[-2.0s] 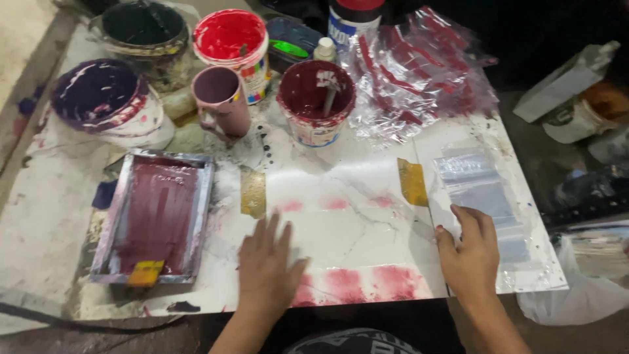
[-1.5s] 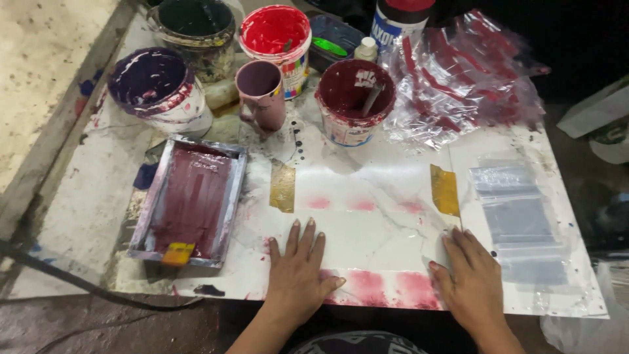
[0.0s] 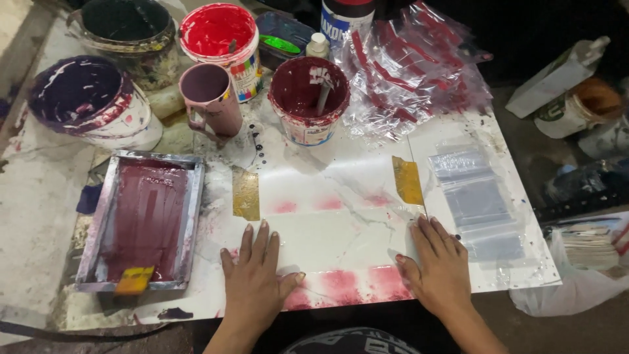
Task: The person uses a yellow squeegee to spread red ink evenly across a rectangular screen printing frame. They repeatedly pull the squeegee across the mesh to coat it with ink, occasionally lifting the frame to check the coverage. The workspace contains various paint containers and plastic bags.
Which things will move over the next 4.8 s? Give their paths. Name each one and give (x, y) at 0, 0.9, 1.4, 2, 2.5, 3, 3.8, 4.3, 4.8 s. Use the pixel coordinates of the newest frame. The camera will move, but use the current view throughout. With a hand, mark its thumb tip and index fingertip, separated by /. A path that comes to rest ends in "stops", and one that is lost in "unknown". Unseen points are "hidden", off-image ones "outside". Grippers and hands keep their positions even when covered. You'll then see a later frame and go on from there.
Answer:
left hand: (301, 276)/(275, 237) (307, 265)/(279, 225) (302, 264)/(277, 227) (303, 267)/(278, 228) (300, 264)/(276, 226) (300, 262)/(275, 225) (288, 259)/(262, 228) (288, 260)/(261, 226) (102, 257)/(74, 248)
right hand: (401, 257)/(414, 226) (403, 256)/(414, 225) (403, 255)/(415, 223) (407, 248)/(418, 217) (401, 245)/(409, 214) (400, 246)/(410, 215) (400, 246)/(410, 215) (408, 245)/(419, 213) (404, 251)/(415, 229)

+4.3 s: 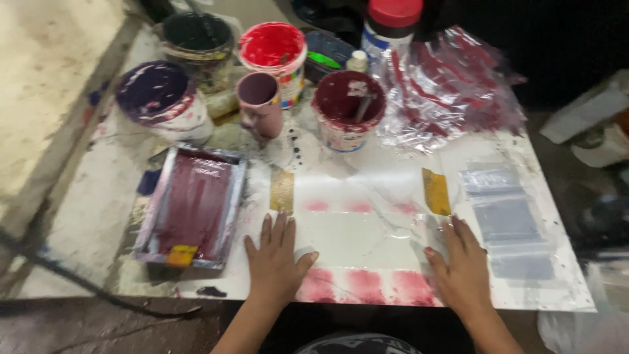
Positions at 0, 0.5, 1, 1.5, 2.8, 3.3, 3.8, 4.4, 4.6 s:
metal screen printing frame with red ink: (193, 206) (193, 206) (196, 207) (201, 204) (368, 235) (410, 236) (412, 240) (408, 244) (409, 245)
yellow squeegee: (181, 256) (181, 256) (181, 256) (181, 253) (373, 297) (423, 293) (428, 297) stops
left hand: (314, 254)/(292, 220) (161, 228)/(141, 218) (148, 224)/(131, 222) (158, 214)/(148, 214) (328, 250)/(319, 253) (373, 250)/(367, 251) (382, 255)/(369, 241) (381, 259)/(367, 248) (386, 259)/(370, 248)
right hand: (432, 251)/(445, 222) (428, 256)/(439, 235) (371, 262)/(372, 236) (225, 218)/(234, 209) (426, 270)/(423, 257) (475, 302)/(469, 282) (474, 307)/(470, 283) stops

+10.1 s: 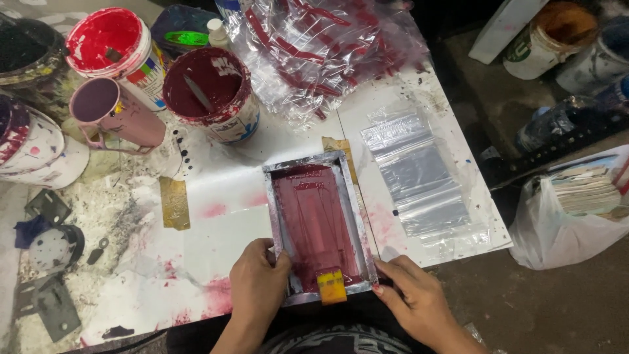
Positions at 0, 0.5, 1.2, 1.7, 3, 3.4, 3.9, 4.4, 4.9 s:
left hand: (282, 252)/(273, 246) (282, 251)/(274, 244) (282, 253)/(273, 244) (286, 254)/(275, 245) (284, 259)/(279, 245) (285, 260)/(282, 237) (276, 269)/(283, 234) (271, 274)/(279, 234) (279, 248)/(283, 226)
right hand: (378, 286)/(374, 258) (378, 286)/(375, 259) (377, 287)/(375, 260) (378, 285)/(373, 254) (377, 276)/(378, 253) (374, 274)/(374, 252) (362, 261)/(373, 264) (366, 269)/(377, 276) (367, 265)/(374, 261)

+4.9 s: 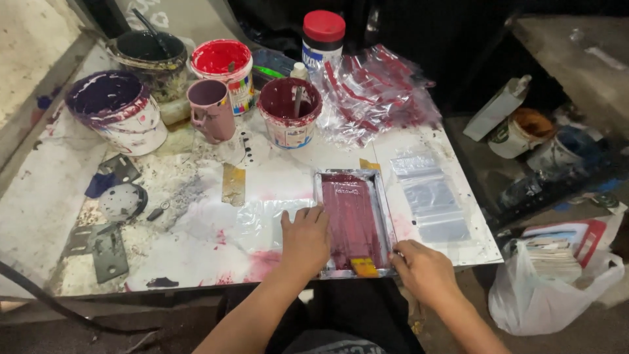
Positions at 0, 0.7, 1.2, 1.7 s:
left hand: (324, 230)/(328, 214) (322, 217)/(318, 193) (262, 130)/(257, 121) (242, 119)/(250, 117)
right hand: (393, 255)/(396, 256) (389, 234)/(387, 230) (316, 130)/(320, 110) (304, 134)/(305, 114)

